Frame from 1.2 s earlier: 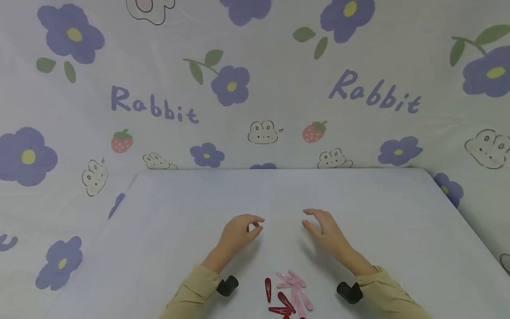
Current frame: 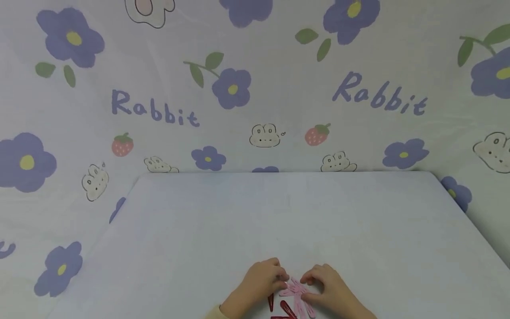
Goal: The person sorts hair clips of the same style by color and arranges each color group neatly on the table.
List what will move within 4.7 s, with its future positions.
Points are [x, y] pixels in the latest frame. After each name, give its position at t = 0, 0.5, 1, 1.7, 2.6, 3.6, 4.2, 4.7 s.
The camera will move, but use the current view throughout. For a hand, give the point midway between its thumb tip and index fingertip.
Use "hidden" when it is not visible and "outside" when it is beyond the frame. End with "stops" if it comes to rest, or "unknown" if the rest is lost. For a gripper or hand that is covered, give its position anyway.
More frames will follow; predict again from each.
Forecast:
pink hair clip: [290, 284] [292, 285] [292, 285] [284, 267] [238, 229] hidden [217, 197] [217, 198]
left hand: [289, 271] [289, 273] [287, 273] [283, 256] [244, 223] unknown

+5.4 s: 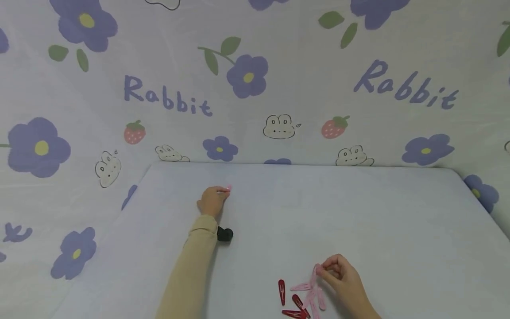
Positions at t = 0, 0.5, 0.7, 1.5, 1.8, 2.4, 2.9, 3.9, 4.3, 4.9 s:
pink hair clip: [314, 274] [307, 259] [304, 245] [273, 206] [264, 201] [250, 202] [246, 202] [242, 194] stops
right hand: [317, 256] [308, 245] [304, 233] [276, 201] [268, 196] [256, 196] [253, 195] [247, 189] [246, 188] [251, 188]

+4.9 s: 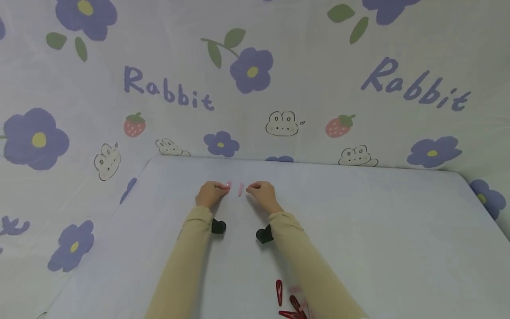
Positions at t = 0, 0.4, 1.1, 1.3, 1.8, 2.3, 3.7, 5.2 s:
pink hair clip: [296, 289] [296, 289] [296, 289] [296, 289] [296, 289] [296, 289] [301, 283] [304, 277]
right hand: [252, 185] [264, 184] [283, 201] [289, 211] [308, 239] [305, 262] [303, 270] [301, 262]

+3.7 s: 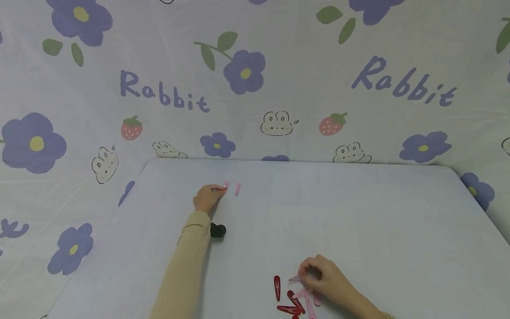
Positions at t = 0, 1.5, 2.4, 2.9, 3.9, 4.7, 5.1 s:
pink hair clip: [298, 278] [301, 273] [291, 247] [279, 216] [260, 188] [252, 188] [249, 188]
right hand: [299, 266] [298, 258] [290, 238] [281, 212] [264, 186] [257, 184] [254, 186]

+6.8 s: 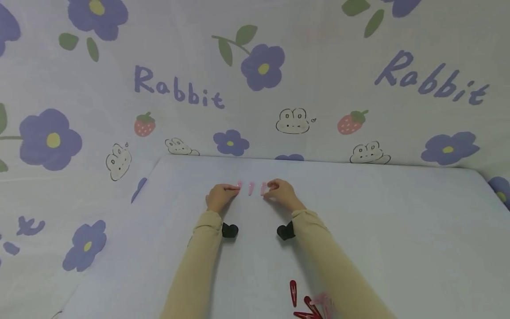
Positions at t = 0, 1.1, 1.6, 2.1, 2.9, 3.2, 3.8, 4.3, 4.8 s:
right hand: [269, 188] [285, 196] [301, 221] [320, 237] [324, 271] [324, 274] [323, 281] [325, 281] [323, 272]

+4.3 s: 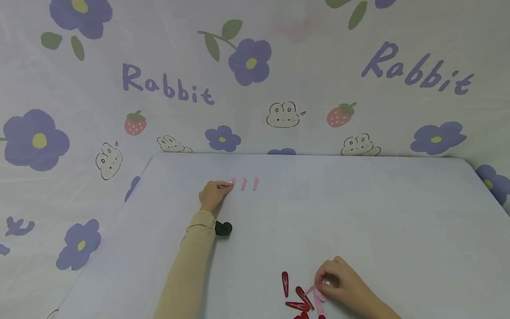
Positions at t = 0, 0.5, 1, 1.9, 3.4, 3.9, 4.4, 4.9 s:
pink hair clip: [313, 287] [314, 283] [315, 284] [320, 274] [283, 198] [276, 188] [268, 182] [267, 181]
right hand: [315, 273] [314, 264] [314, 264] [316, 256] [284, 191] [277, 183] [271, 177] [270, 178]

